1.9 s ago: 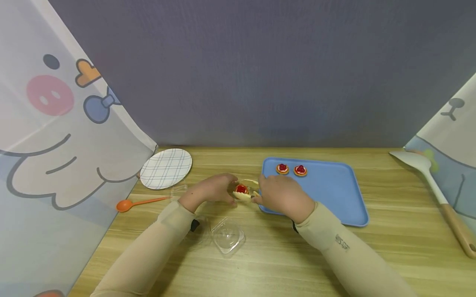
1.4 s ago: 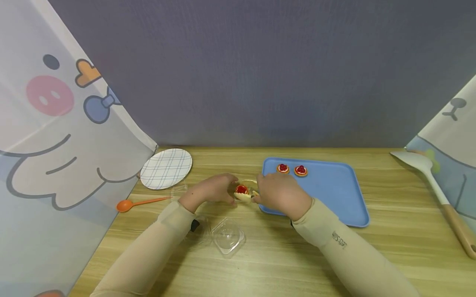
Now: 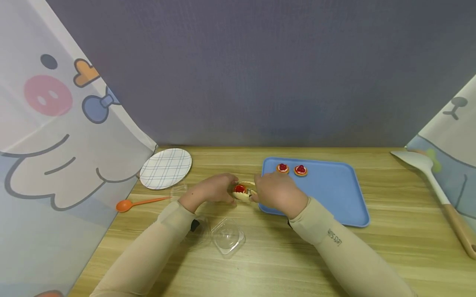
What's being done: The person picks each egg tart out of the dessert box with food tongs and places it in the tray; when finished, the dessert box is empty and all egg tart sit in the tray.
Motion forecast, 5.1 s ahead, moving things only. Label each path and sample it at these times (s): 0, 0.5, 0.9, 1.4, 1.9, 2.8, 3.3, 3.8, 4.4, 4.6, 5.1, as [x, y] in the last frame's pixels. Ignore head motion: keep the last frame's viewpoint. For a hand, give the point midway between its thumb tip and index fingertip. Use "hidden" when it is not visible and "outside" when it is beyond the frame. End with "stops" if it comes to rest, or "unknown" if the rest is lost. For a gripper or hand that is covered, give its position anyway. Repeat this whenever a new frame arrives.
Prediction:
cream-tipped food tongs: [255, 191] [259, 191] [270, 186] [278, 186] [283, 186] [300, 185] [307, 185] [310, 185] stops
egg tart with red topping: [240, 190] [241, 188] [248, 183] [255, 182] [260, 181] [277, 179] [286, 180] [289, 179] stops
right hand: [257, 198] [257, 192] [273, 195] [277, 186] [284, 189] [300, 188] [308, 186] [311, 187] stops

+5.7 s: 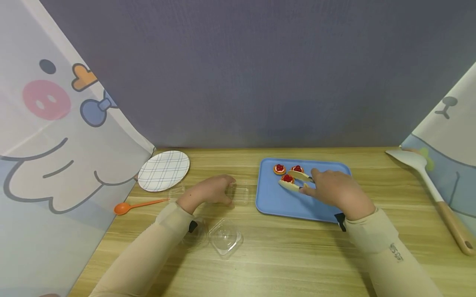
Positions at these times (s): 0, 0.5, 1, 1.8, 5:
cream-tipped food tongs: [307, 185] [307, 183] [312, 176] [356, 169] hidden
right hand: [310, 187] [309, 185] [314, 178] [363, 172] unknown

